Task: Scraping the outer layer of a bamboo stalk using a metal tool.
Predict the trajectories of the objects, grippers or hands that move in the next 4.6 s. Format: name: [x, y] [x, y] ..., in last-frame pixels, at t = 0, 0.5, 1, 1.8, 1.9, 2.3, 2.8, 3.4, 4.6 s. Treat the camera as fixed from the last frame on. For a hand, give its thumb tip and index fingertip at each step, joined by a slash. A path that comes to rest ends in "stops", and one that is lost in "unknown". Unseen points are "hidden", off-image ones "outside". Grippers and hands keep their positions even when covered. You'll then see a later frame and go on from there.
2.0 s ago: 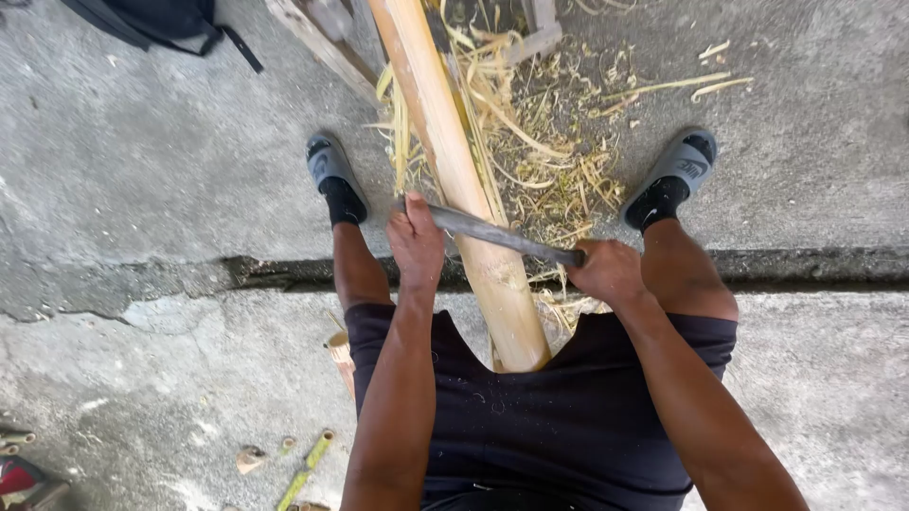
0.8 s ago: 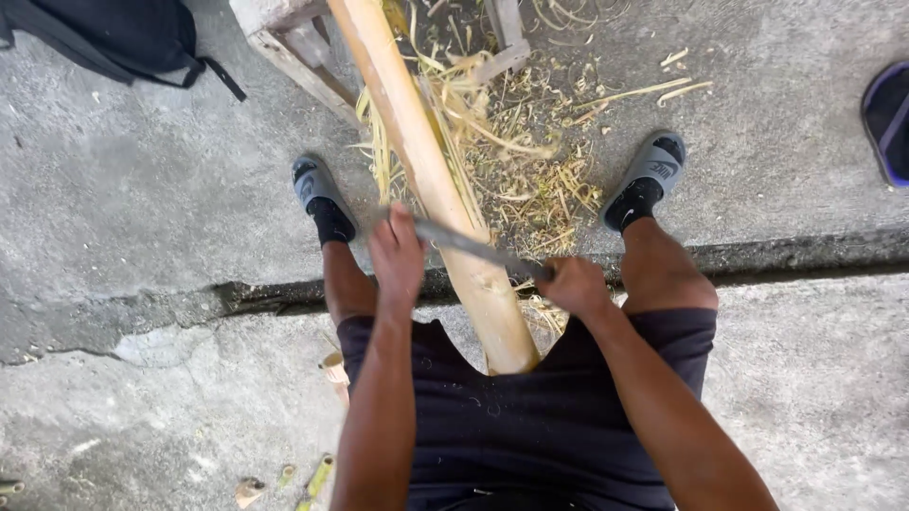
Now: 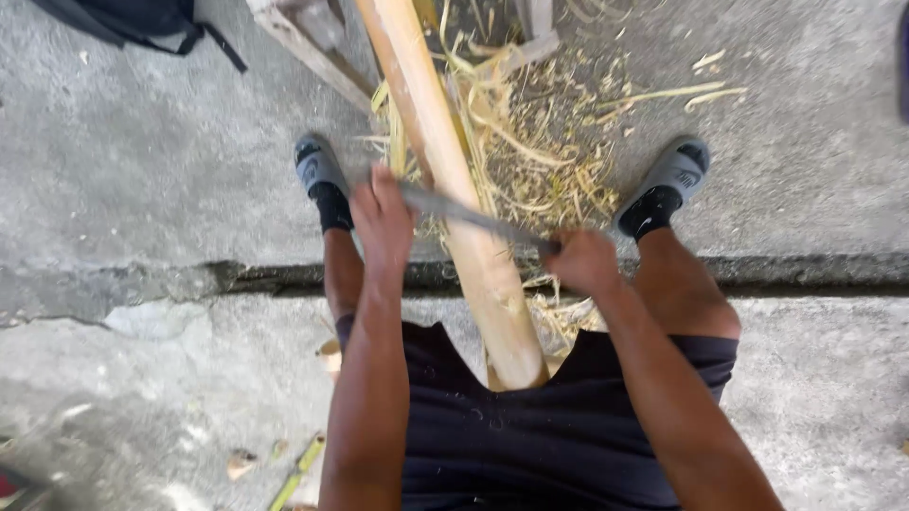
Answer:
long metal knife: [480, 220] [437, 19] [509, 227] [476, 248] [472, 223] [457, 192] [428, 117] [469, 159] [456, 51]
left hand: [383, 167]/[405, 205] outside/[315, 0] [437, 174]/[438, 178] [373, 217]/[389, 241] [381, 176]/[400, 209] [365, 139]/[379, 161] [305, 51]/[329, 83] [358, 110]/[356, 102] outside/[361, 14]
right hand: [545, 254]/[552, 257] [512, 94]/[514, 81] [557, 271]/[566, 272] [531, 273]/[539, 275] [525, 268]/[532, 270] [521, 245]/[528, 242] [510, 147]/[518, 137] [527, 187]/[538, 193] [531, 114]/[532, 119]

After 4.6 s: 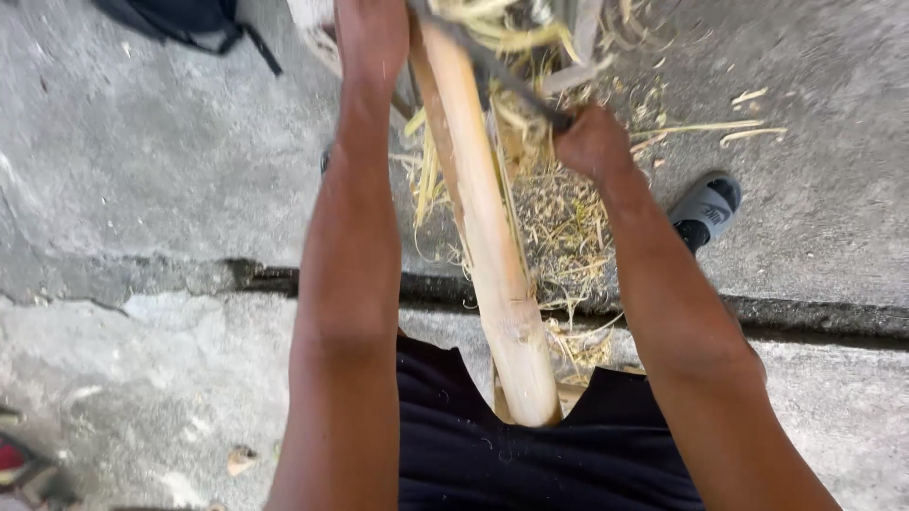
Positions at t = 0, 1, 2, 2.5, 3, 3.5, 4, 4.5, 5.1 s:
long metal knife: [490, 62] [491, 138] [531, 239] [512, 178] [515, 201] [519, 226] [542, 256] [544, 264] [556, 284]
left hand: outside/[395, 19] [368, 95]/[388, 113] [421, 199]/[445, 225] [392, 156]/[388, 140] [333, 29]/[371, 62] [478, 237]/[426, 213] [488, 284]/[448, 293] [499, 275]/[456, 288] [516, 294]/[475, 299]
right hand: [563, 133]/[562, 137] [582, 181]/[590, 183] [593, 273]/[607, 267] [592, 204]/[608, 205] unknown

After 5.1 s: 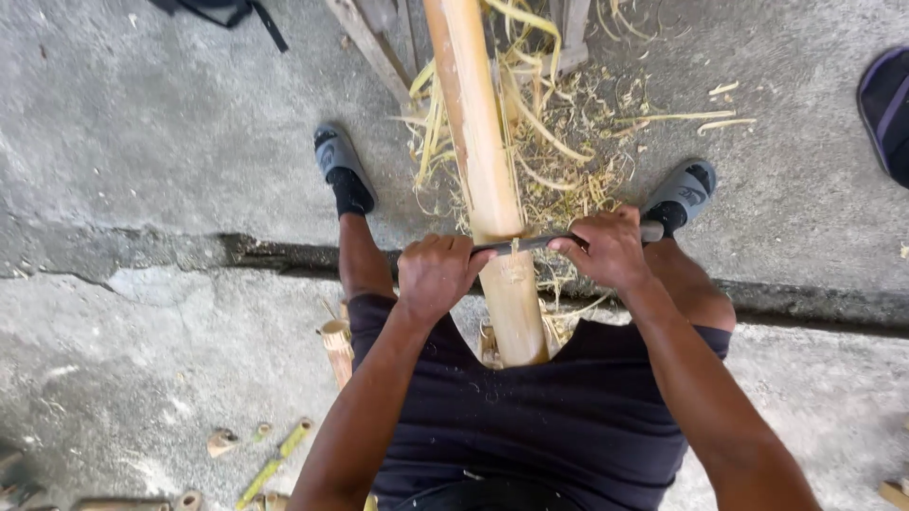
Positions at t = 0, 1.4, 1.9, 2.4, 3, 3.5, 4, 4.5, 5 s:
long metal knife: [531, 243] [529, 235] [527, 234] [524, 269] [529, 225] [532, 204] [528, 230] [531, 228] [521, 204]
left hand: [495, 246]/[458, 254] [493, 228]/[457, 245] [497, 226]/[462, 239] [490, 268]/[457, 279] [487, 224]/[446, 236] [493, 215]/[453, 218] [482, 245]/[450, 253] [491, 228]/[452, 236] [472, 207]/[437, 221]
right hand: [550, 242]/[577, 248] [548, 226]/[577, 239] [546, 227]/[572, 238] [545, 257]/[572, 268] [544, 223]/[572, 234] [549, 214]/[571, 217] [544, 231]/[571, 235] [550, 226]/[581, 238] [538, 201]/[568, 215]

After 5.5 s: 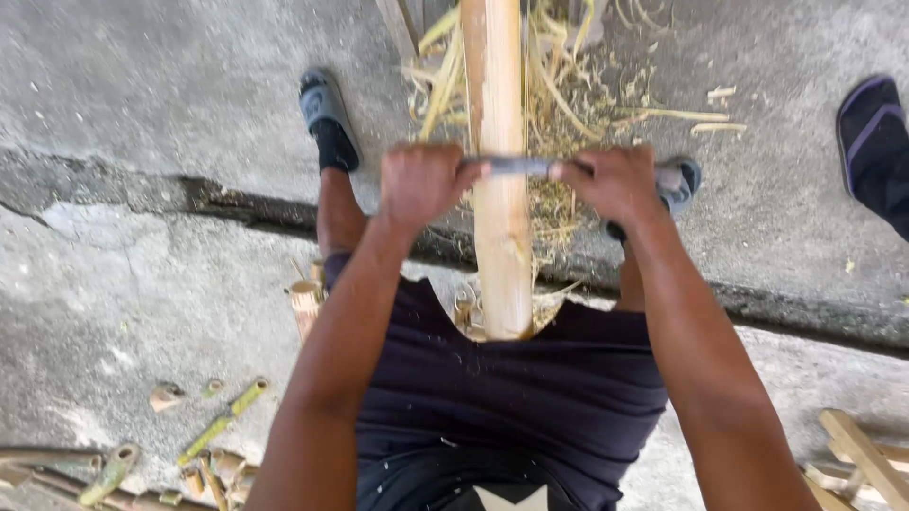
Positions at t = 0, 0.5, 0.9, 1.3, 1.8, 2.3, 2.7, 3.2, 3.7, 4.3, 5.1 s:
long metal knife: [534, 166] [536, 198] [537, 229] [551, 214] [548, 200] [552, 244] [556, 281] [566, 99] [558, 91] [564, 254] outside
left hand: [491, 177]/[451, 186] [501, 208]/[458, 216] [510, 228]/[471, 230] [523, 215]/[481, 212] [517, 203]/[474, 205] [514, 253]/[476, 252] [516, 289]/[477, 290] [520, 97]/[483, 93] [516, 86]/[481, 81] [510, 259]/[480, 256] outside
right hand: [553, 185]/[577, 199] [553, 209]/[576, 225] [554, 227]/[573, 236] [560, 221]/[572, 240] [563, 208]/[582, 225] [563, 249]/[585, 256] [568, 281]/[587, 281] [580, 109]/[607, 131] [579, 98]/[607, 112] [575, 259]/[609, 268] [575, 10]/[619, 35]

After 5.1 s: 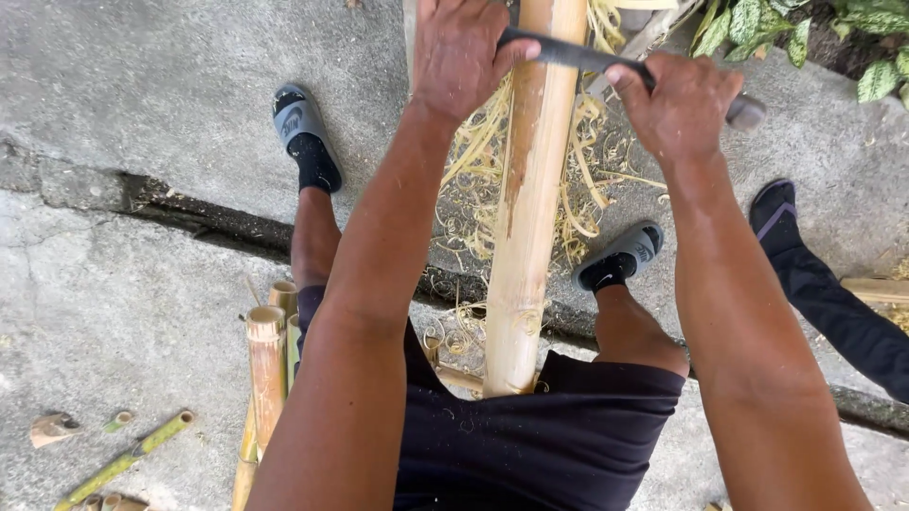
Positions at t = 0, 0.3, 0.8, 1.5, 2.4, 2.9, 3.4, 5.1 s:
long metal knife: [585, 58] [572, 170] [561, 299] [582, 79] [565, 332] [579, 121] outside outside
left hand: [539, 50]/[502, 26] [530, 170]/[486, 158] [511, 300]/[475, 287] [522, 77]/[483, 68] [509, 336]/[478, 312] [526, 113]/[485, 109] outside outside
right hand: [617, 76]/[646, 104] [587, 177]/[619, 198] [571, 299]/[604, 311] [606, 96]/[635, 115] [570, 340]/[603, 341] [589, 126]/[620, 155] [637, 29]/[662, 37] [624, 13]/[649, 18]

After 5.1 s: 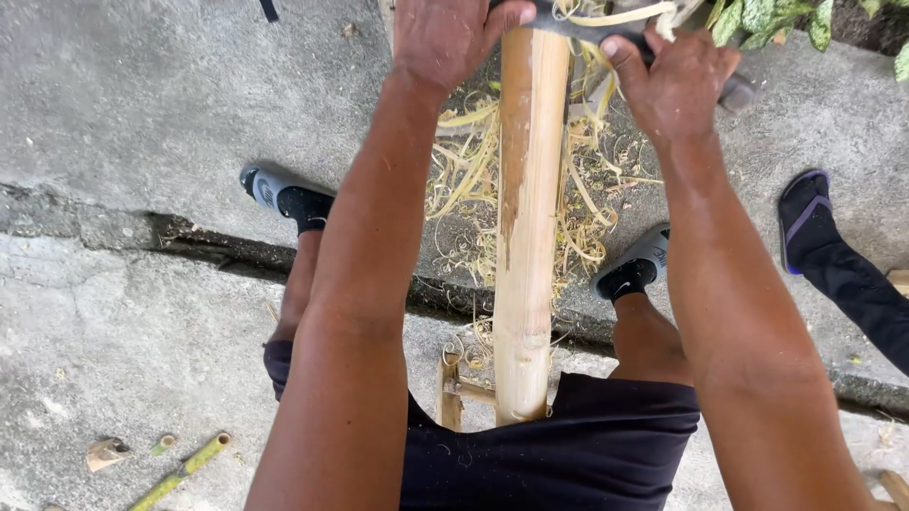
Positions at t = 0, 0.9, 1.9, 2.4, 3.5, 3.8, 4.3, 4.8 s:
long metal knife: [582, 26] [562, 331] [561, 373] [550, 337] [584, 11] [578, 221] [570, 184] [566, 22]
left hand: [538, 23]/[500, 3] [514, 341]/[475, 330] [506, 375]/[473, 368] [469, 331]/[458, 323] unknown
right hand: [615, 55]/[643, 55] [574, 334]/[604, 338] [572, 379]/[605, 380] [589, 346]/[602, 318] [632, 52]/[666, 39] [638, 235]/[665, 242] [632, 187]/[660, 192] [639, 51]/[653, 40]

